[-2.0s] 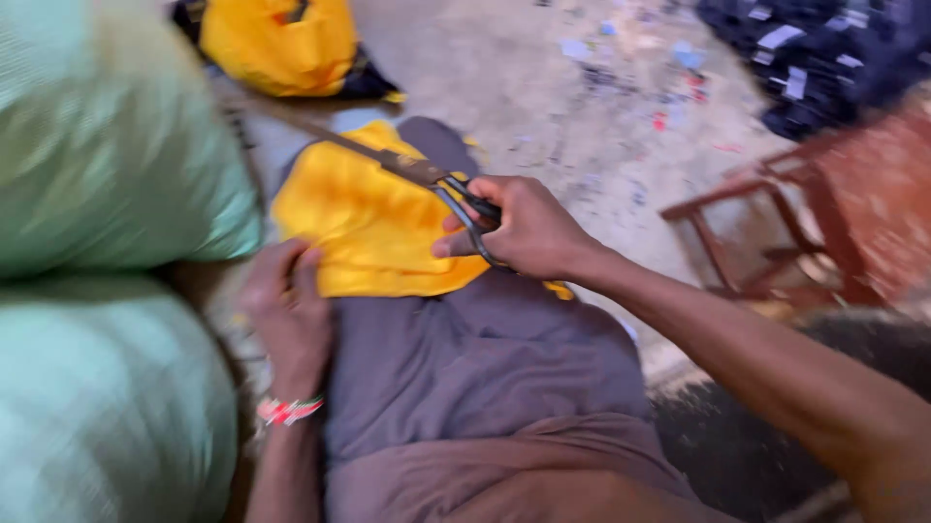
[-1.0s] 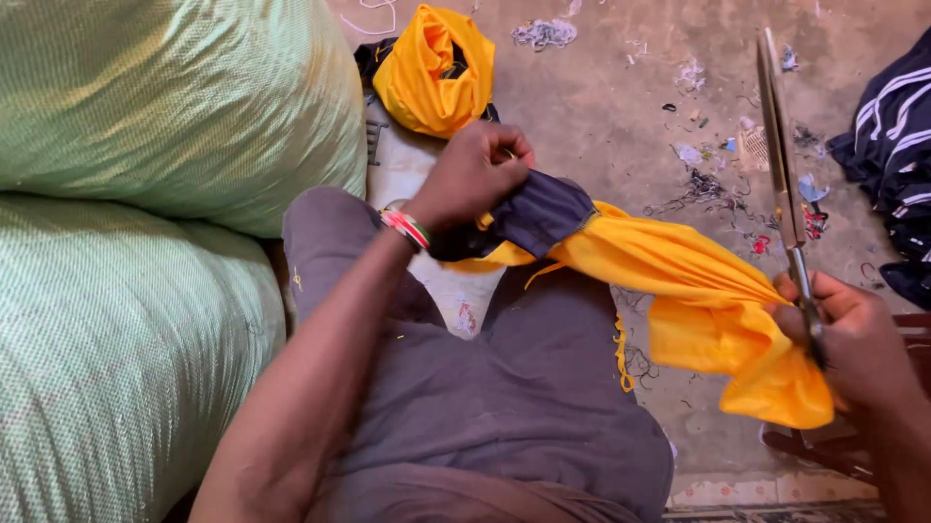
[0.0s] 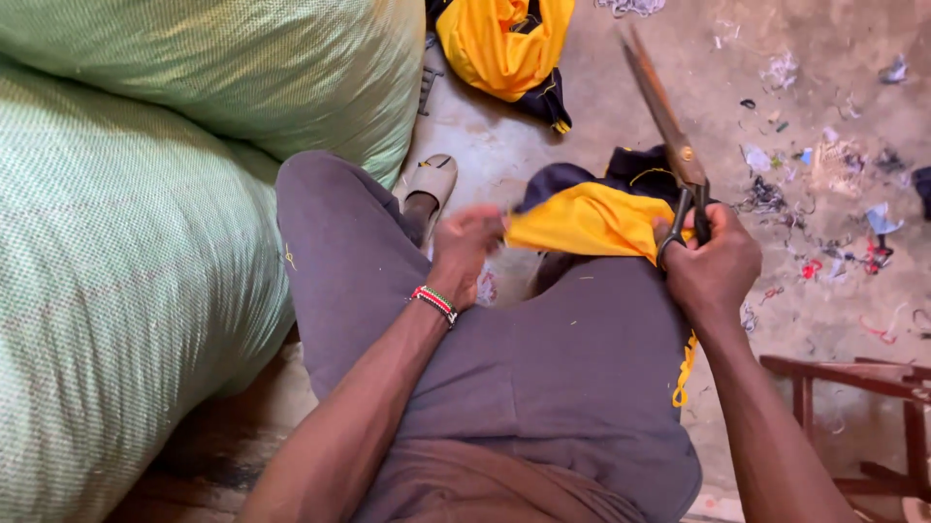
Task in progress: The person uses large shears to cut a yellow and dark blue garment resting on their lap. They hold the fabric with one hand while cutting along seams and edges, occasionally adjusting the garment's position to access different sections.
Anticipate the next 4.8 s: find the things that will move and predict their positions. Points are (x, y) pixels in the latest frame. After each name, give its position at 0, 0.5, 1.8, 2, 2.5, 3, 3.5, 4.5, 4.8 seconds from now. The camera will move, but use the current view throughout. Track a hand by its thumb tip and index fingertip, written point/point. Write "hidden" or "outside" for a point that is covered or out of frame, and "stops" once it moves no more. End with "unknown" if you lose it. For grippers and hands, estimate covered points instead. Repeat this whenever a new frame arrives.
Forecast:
large black-handled shears: (681, 148) (721, 152) (699, 157) (703, 156) (690, 164) (598, 140) (544, 127) (573, 171) (572, 168)
yellow and dark blue garment: (599, 215) (611, 200) (617, 196) (619, 198) (614, 206) (538, 198) (512, 196) (525, 204) (524, 203)
left hand: (505, 222)/(495, 214) (584, 223)/(571, 210) (573, 251)/(569, 260) (579, 242)/(573, 240) (524, 185)/(512, 169) (415, 208)/(434, 205) (475, 198)/(482, 203) (466, 223)/(481, 215) (441, 194)/(453, 200)
right hand: (660, 230)/(689, 231) (650, 213)/(686, 224) (657, 227)/(686, 243) (659, 223)/(688, 240) (683, 240)/(717, 243) (604, 223)/(629, 206) (536, 231)/(584, 204) (586, 256)/(611, 246) (587, 258)/(619, 248)

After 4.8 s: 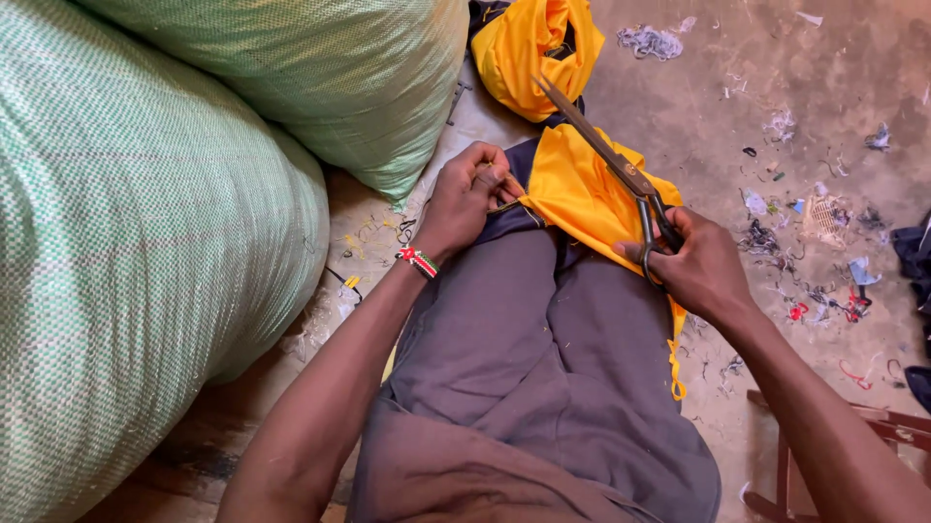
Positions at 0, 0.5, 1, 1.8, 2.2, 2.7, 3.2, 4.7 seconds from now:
large black-handled shears: (623, 166) (647, 223) (637, 222) (590, 156) (594, 146) (599, 144) (596, 142) (603, 228)
yellow and dark blue garment: (575, 189) (575, 188) (580, 182) (552, 179) (552, 175) (550, 175) (550, 172) (556, 182)
left hand: (500, 166)/(510, 174) (502, 194)/(505, 203) (499, 189)/(500, 188) (460, 207)/(450, 217) (466, 213)/(438, 157) (428, 214)/(420, 195) (470, 220)/(470, 220) (457, 231)/(459, 230)
right hand: (623, 251)/(652, 248) (682, 305)/(739, 291) (686, 294)/(742, 284) (597, 223)/(640, 221) (593, 215)/(633, 221) (597, 210)/(635, 215) (596, 205)/(635, 207) (686, 284)/(715, 255)

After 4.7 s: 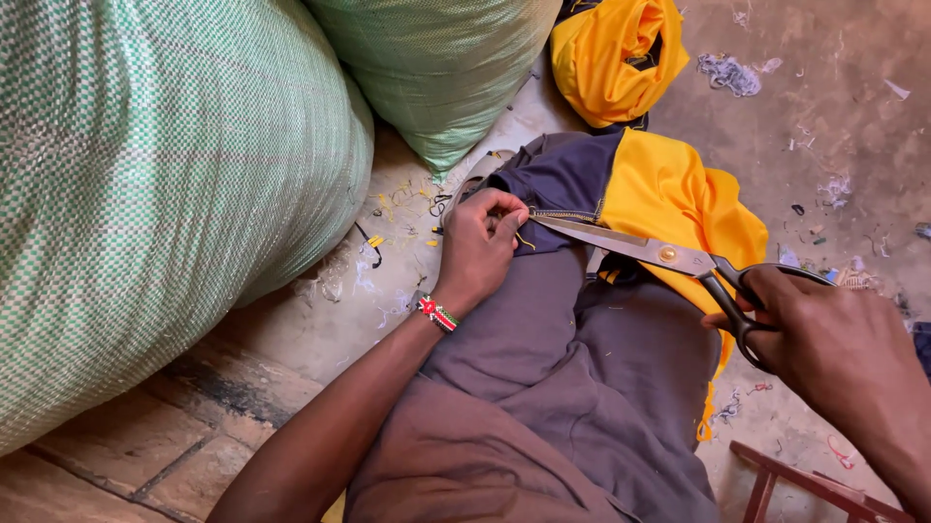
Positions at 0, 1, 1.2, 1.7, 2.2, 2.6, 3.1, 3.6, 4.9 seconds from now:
large black-handled shears: (663, 254) (700, 248) (692, 256) (675, 251) (684, 258) (664, 258) (666, 258) (671, 233) (637, 121)
yellow and dark blue garment: (637, 196) (645, 201) (646, 200) (645, 197) (646, 198) (647, 201) (646, 204) (643, 201) (654, 185)
left hand: (521, 219)/(523, 219) (522, 217)/(530, 200) (534, 214)/(536, 215) (522, 210)/(524, 210) (519, 210)/(525, 212) (520, 210)/(523, 209) (521, 209)/(523, 210) (482, 208)/(484, 206) (565, 219)/(578, 175)
right hand: (735, 330)/(774, 309) (727, 336)/(802, 328) (724, 343)/(803, 337) (707, 329)/(774, 302) (707, 337)/(783, 339) (700, 325)/(745, 302) (695, 322)/(750, 304) (695, 298)/(737, 307) (590, 198)/(615, 198)

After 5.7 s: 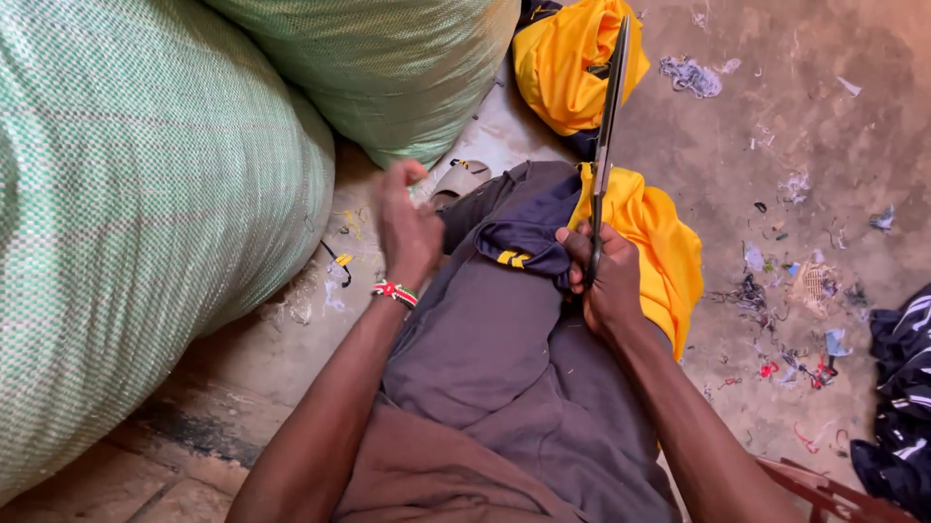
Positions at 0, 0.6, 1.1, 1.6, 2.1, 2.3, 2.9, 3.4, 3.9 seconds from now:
large black-handled shears: (602, 160) (595, 149) (594, 153) (597, 157) (577, 160) (594, 173) (651, 271) (631, 288) (628, 241)
yellow and dark blue garment: (618, 221) (615, 211) (618, 218) (620, 225) (619, 226) (598, 232) stops
left hand: (427, 208)/(425, 178) (486, 198)/(497, 204) (523, 251)/(514, 229) (506, 221)/(514, 222) (522, 246)/(521, 236) (503, 245)/(505, 252) (508, 237)/(510, 242) (486, 229)/(489, 235) (465, 223)/(470, 229)
right hand: (558, 231)/(580, 240) (556, 230)/(577, 236) (557, 226)/(575, 232) (556, 229)/(574, 237) (549, 234)/(565, 239) (580, 260)/(603, 259) (658, 364)/(689, 359) (674, 376)/(745, 373) (679, 319)/(730, 318)

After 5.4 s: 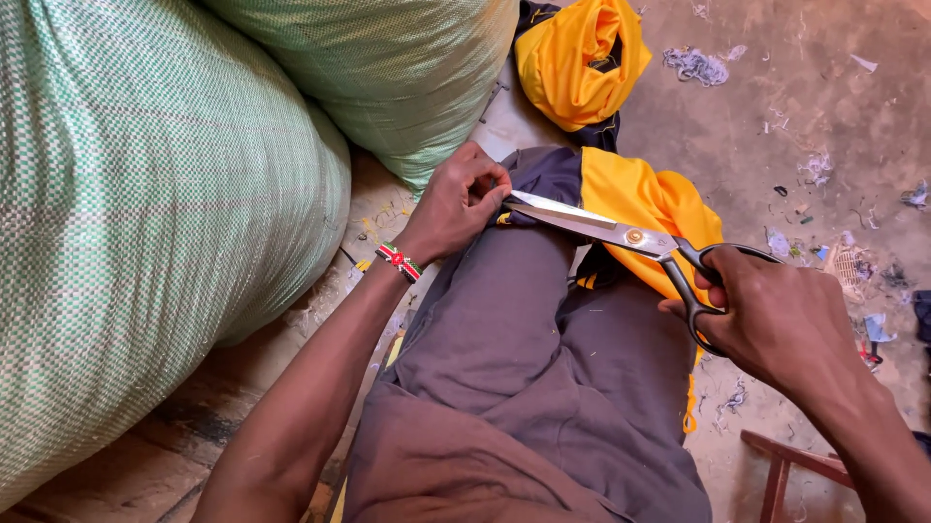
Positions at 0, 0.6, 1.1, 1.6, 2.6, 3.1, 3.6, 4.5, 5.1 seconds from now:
large black-handled shears: (633, 237) (608, 213) (607, 209) (612, 164) (642, 199) (630, 249) (626, 264) (615, 261) (619, 257)
left hand: (504, 191)/(504, 190) (497, 179)/(497, 179) (495, 177)/(494, 179) (410, 187)/(396, 137) (538, 210)/(533, 196) (554, 226)/(545, 165) (566, 241)/(562, 162) (562, 217)/(563, 153) (554, 222)/(544, 171)
right hand: (669, 309)/(734, 298) (644, 281)/(700, 272) (674, 269)/(698, 236) (624, 240)/(664, 237) (636, 287)/(652, 275) (642, 337)/(675, 338) (622, 358)/(664, 341) (606, 365)/(661, 353) (612, 364)/(669, 339)

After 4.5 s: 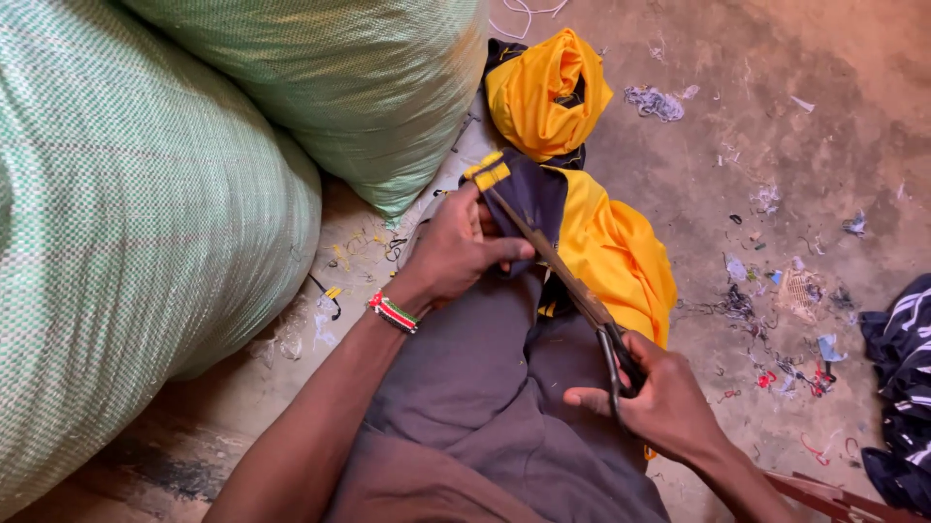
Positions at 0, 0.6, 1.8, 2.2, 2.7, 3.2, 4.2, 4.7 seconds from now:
large black-handled shears: (580, 295) (583, 292) (602, 297) (598, 297) (599, 297) (604, 309) (604, 293) (654, 261)
left hand: (525, 255)/(526, 191) (518, 258)/(509, 207) (530, 241)/(532, 230) (532, 240)/(516, 204) (545, 273)/(547, 237) (537, 258)/(547, 219) (563, 294)/(560, 273) (500, 239)/(479, 154)
right hand: (571, 401)/(625, 388) (577, 400)/(633, 375) (595, 383)/(651, 387) (593, 398)/(648, 392) (583, 394)/(641, 377) (594, 396)/(652, 399) (596, 385)/(653, 378) (649, 340)/(666, 334)

